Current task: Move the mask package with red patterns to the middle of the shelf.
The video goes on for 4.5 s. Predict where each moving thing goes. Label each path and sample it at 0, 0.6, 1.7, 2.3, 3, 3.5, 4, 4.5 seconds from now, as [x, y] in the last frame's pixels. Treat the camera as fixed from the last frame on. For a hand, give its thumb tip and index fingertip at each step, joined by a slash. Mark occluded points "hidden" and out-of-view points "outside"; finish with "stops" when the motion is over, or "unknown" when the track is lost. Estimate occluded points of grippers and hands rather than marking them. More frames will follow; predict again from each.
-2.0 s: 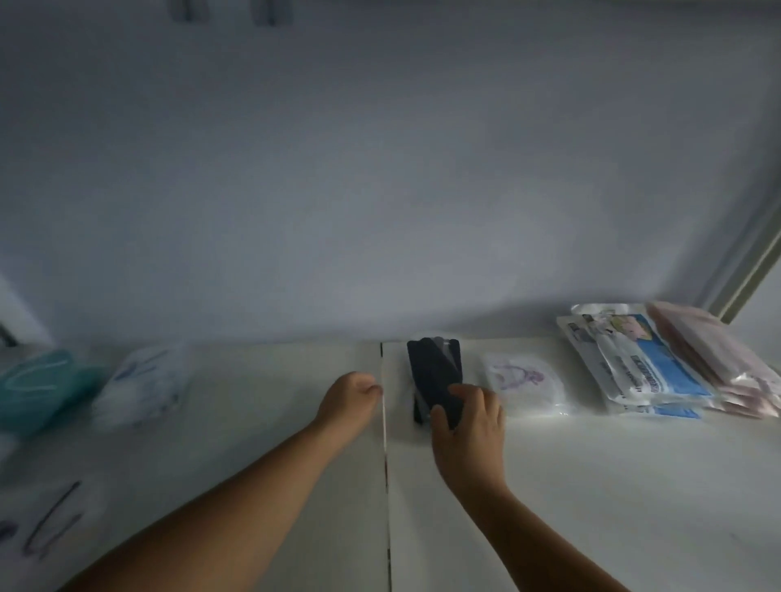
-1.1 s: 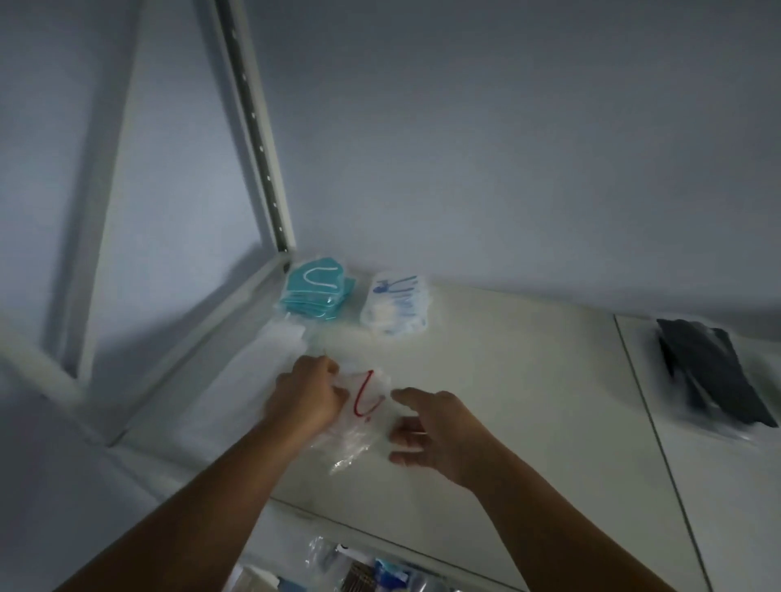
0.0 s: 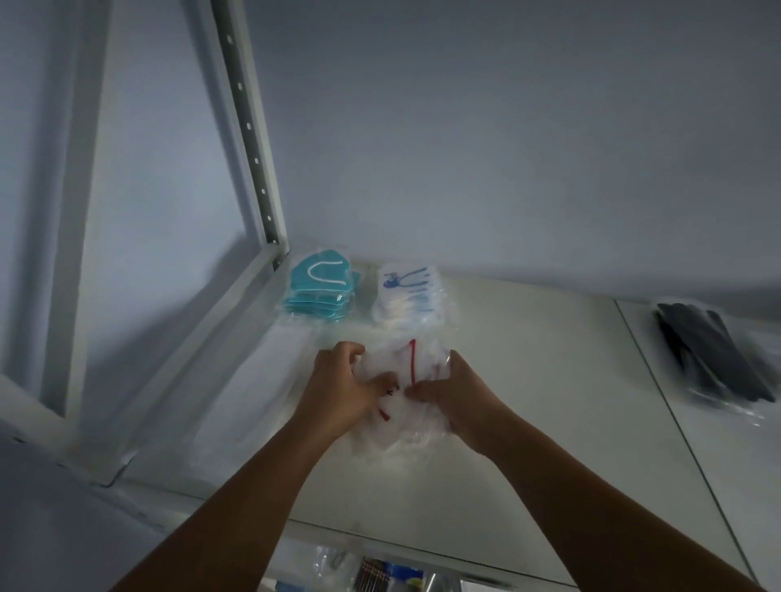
white mask package with red patterns: [403, 391] [534, 392] [553, 375] [558, 399] [572, 397] [632, 405] [624, 356] [630, 344]
left hand: [399, 375]/[363, 346] [530, 402]/[503, 342] [548, 396]/[509, 349] [562, 419]/[518, 355] [565, 412]/[544, 384] [629, 399]/[615, 393] [620, 353]/[607, 359] [632, 330]/[573, 328]
right hand: [406, 400]/[404, 373] [553, 431]/[560, 375] [582, 409]/[598, 382] [572, 437]/[599, 379] [583, 458]/[592, 407] [654, 438]/[645, 428] [673, 393]/[661, 407] [664, 394]/[658, 408]

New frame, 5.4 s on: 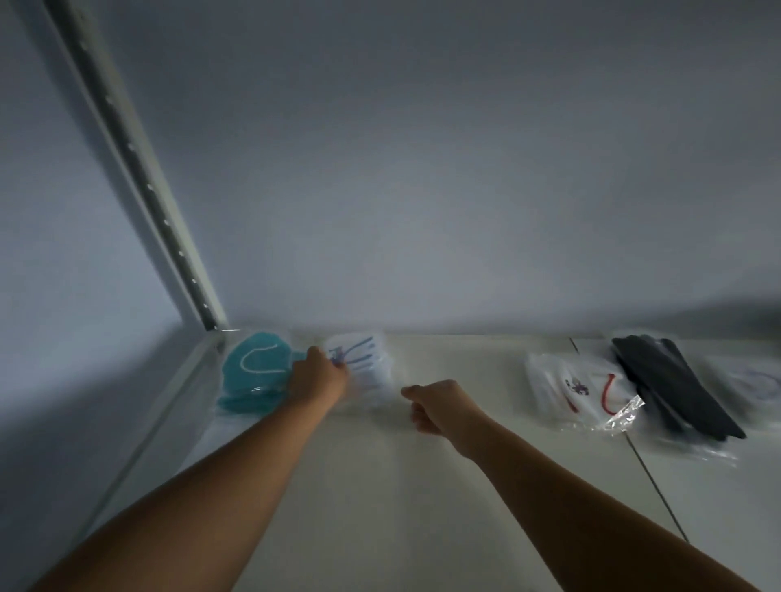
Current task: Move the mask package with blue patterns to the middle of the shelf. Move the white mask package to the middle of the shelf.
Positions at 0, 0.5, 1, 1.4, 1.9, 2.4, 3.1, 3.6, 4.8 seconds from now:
white mask package with blue patterns: [360, 366] [374, 393] [416, 420] [448, 459] [458, 463] [450, 461] [438, 456] [444, 447] [478, 385]
left hand: [339, 357]/[322, 363] [375, 396]/[344, 381] [408, 451]/[404, 418] [442, 483]/[421, 427] [446, 491]/[426, 427] [425, 480]/[415, 424] [431, 489]/[411, 427] [432, 465]/[413, 444] [450, 381]/[435, 380]
right hand: [400, 393]/[411, 406] [373, 394]/[382, 404] [420, 456]/[420, 421] [454, 521]/[472, 444] [461, 502]/[500, 420] [472, 482]/[519, 403] [449, 504]/[465, 461] [451, 490]/[472, 459] [466, 419]/[473, 427]

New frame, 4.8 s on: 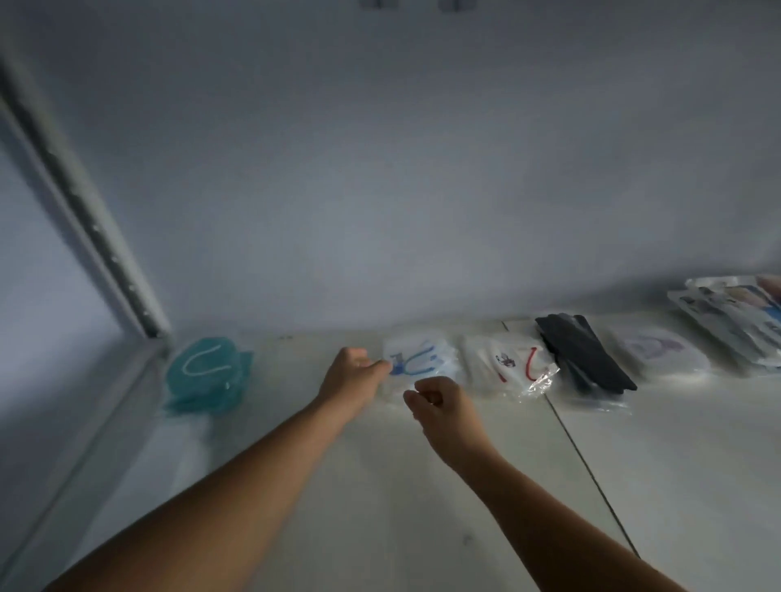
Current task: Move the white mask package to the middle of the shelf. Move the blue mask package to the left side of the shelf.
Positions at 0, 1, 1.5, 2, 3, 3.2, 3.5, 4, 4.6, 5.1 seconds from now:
long plain white mask package: hidden [114, 565] [162, 470] [251, 438] [340, 387] [352, 379] [340, 381] stops
teal blue mask package: [207, 375] [207, 375] [207, 375] [207, 375] [207, 375] [207, 375] [207, 375] [205, 378] [224, 406] [236, 432]
left hand: [390, 363]/[378, 364] [163, 522]/[152, 517] [197, 484]/[196, 419] [257, 468]/[263, 419] [337, 369]/[332, 384] [355, 363]/[335, 378] [324, 339]/[314, 360] [203, 362]/[175, 375] [211, 421]/[223, 391] [219, 465]/[225, 413]
right hand: [405, 394]/[412, 400] [164, 532]/[184, 529] [172, 526]/[190, 486] [246, 514]/[277, 457] [364, 419]/[391, 404] [376, 406]/[397, 397] [353, 365]/[367, 350] [222, 392]/[232, 404] [218, 435]/[261, 402] [222, 479]/[263, 424]

